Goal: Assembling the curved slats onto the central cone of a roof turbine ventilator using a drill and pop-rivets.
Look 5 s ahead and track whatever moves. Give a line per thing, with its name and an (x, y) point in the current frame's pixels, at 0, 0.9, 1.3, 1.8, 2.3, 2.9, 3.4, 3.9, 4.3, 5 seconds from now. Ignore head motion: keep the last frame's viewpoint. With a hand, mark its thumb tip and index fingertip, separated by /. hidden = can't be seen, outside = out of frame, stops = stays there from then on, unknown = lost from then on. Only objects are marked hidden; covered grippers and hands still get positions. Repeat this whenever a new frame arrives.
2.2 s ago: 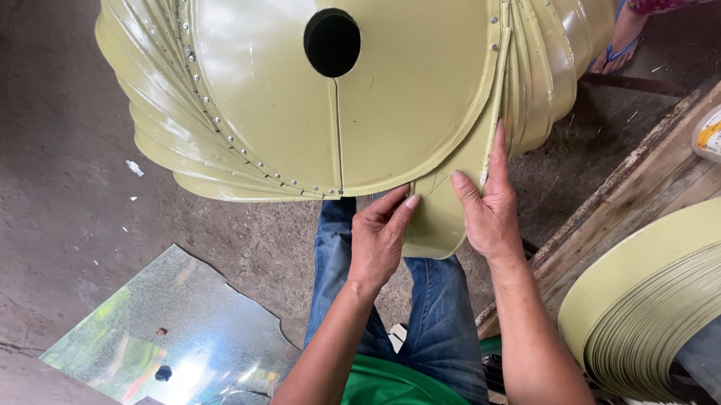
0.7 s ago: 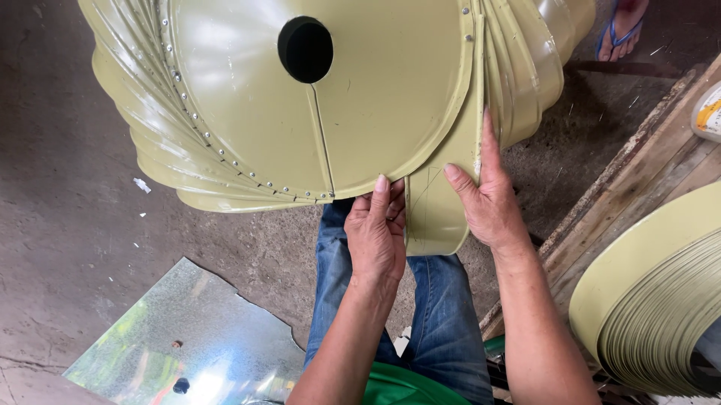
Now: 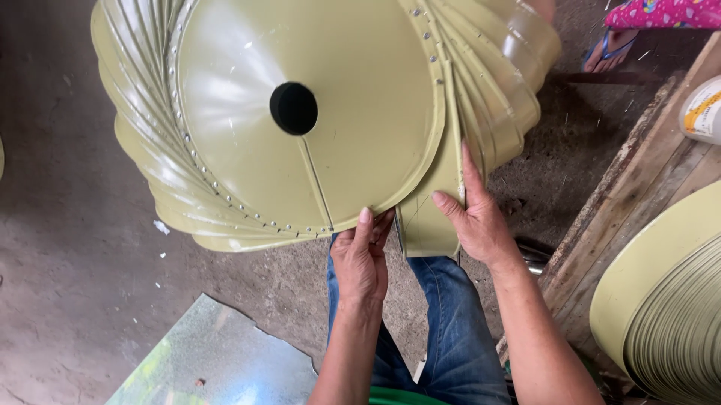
curved pale-green slat: (435, 208) (440, 199) (410, 198) (407, 209) (383, 201) (401, 212) (409, 205) (413, 195) (418, 190) (410, 183)
left hand: (364, 216)/(372, 206) (390, 204)/(390, 198) (381, 196)/(401, 188) (387, 212)/(396, 190) (365, 211)/(378, 202) (371, 210)/(390, 203) (373, 208)/(393, 195) (376, 227)/(373, 226) (430, 107)/(450, 67) (432, 107)/(442, 85)
right hand: (435, 194)/(463, 139) (452, 170)/(474, 121) (491, 268)/(496, 257) (511, 350)/(509, 346) (514, 337)/(531, 350) (529, 347)/(535, 352) (516, 253)/(521, 240) (412, 140)/(452, 105) (423, 134)/(458, 108) (427, 122)/(453, 102)

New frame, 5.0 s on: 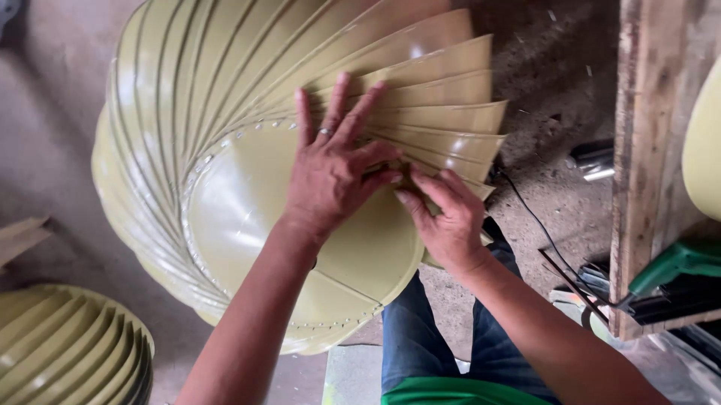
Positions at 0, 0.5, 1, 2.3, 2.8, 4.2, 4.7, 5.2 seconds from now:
flat grey metal bar: hidden hidden hidden hidden (485, 260) (472, 267) (470, 269) (504, 246)
curved pale-green slat: (428, 231) (453, 241) (416, 254) (419, 228) (408, 217) stops
left hand: (401, 178)/(399, 156) (402, 193)/(401, 169) (380, 240)/(378, 225) (452, 240)/(459, 226) (453, 251)/(445, 229) (450, 248)/(448, 234) (446, 249)/(444, 235) (449, 243)/(443, 234)
right hand: (406, 191)/(415, 166) (588, 252)/(600, 241) (631, 281)/(623, 282) unknown

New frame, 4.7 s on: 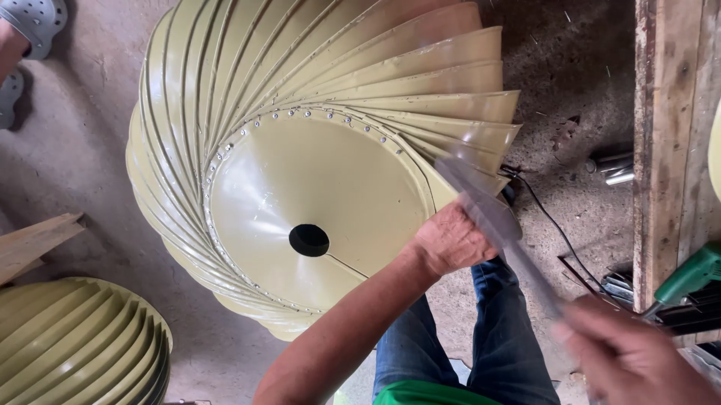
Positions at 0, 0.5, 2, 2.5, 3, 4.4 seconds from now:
green electric drill: (699, 271) (699, 271) (684, 260) (688, 267) (700, 263) (593, 377)
flat grey metal bar: (518, 256) (555, 236) hidden hidden hidden hidden
curved pale-green slat: (451, 200) (451, 200) (425, 244) (425, 244) (425, 244) (420, 257)
left hand: (492, 236)/(490, 221) (495, 230)/(489, 220) (402, 286)/(396, 277) (361, 293)/(388, 265) (365, 292)/(395, 262) (358, 282)/(394, 256)
right hand: (586, 327)/(576, 285) (586, 325)/(577, 285) (634, 263)/(712, 269) (669, 296)/(648, 264) (647, 273)/(665, 264) (402, 244)/(401, 196)

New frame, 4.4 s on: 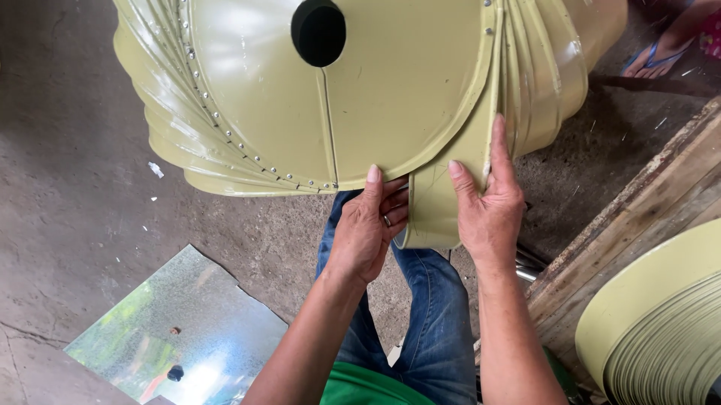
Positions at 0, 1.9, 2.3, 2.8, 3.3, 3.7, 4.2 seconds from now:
green electric drill: (560, 377) (536, 365) (570, 346) (608, 220) (597, 158) (589, 141) (597, 109)
left hand: (370, 172)/(409, 182) (539, 325)/(497, 287) (559, 236)/(562, 251) (461, 138)/(413, 4) (469, 133)/outside stops
right hand: (453, 167)/(500, 121) outside/(541, 400) (522, 395)/(620, 336) (597, 290)/(675, 201) (588, 232)/(653, 137) (583, 214)/(646, 118) (589, 190)/(648, 87)

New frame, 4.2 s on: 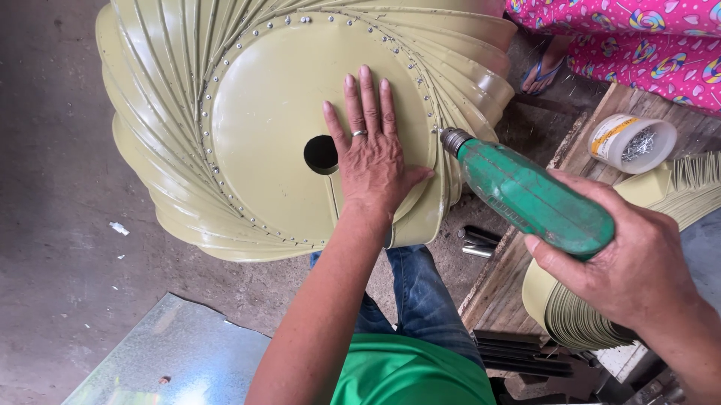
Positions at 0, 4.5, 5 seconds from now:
green electric drill: (530, 195) hidden (506, 303)
left hand: (433, 176)/(379, 80) (464, 288)/(449, 284) (357, 250)/(355, 238)

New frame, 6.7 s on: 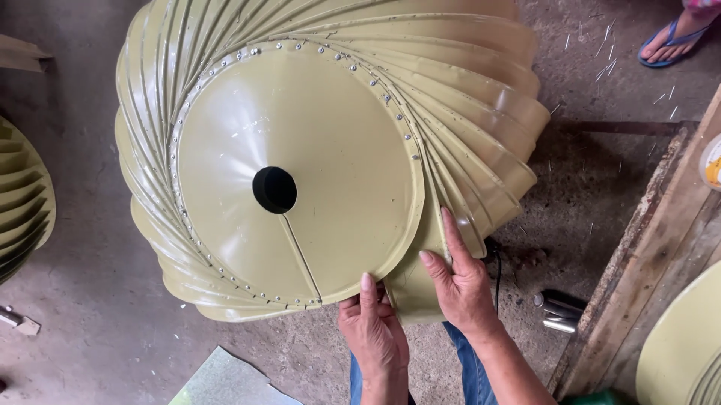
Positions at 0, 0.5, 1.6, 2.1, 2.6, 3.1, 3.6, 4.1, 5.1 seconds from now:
curved pale-green slat: (421, 273) (413, 270) (417, 273) (418, 273) (409, 273) (416, 268) (409, 262) (403, 267) (390, 282)
left hand: (365, 277)/(362, 262) (362, 278)/(360, 263) (358, 274)/(360, 272) (362, 274)/(361, 268) (362, 269)/(357, 262) (362, 266)/(361, 262) (362, 266)/(357, 258) (362, 266)/(352, 251) (351, 271)/(356, 267)
right hand: (425, 255)/(447, 209) (422, 256)/(444, 214) (427, 257)/(446, 212) (426, 260)/(445, 217) (418, 258)/(439, 219) (430, 257)/(448, 218) (424, 240)/(442, 197) (381, 215)/(421, 163) (388, 212)/(418, 177)

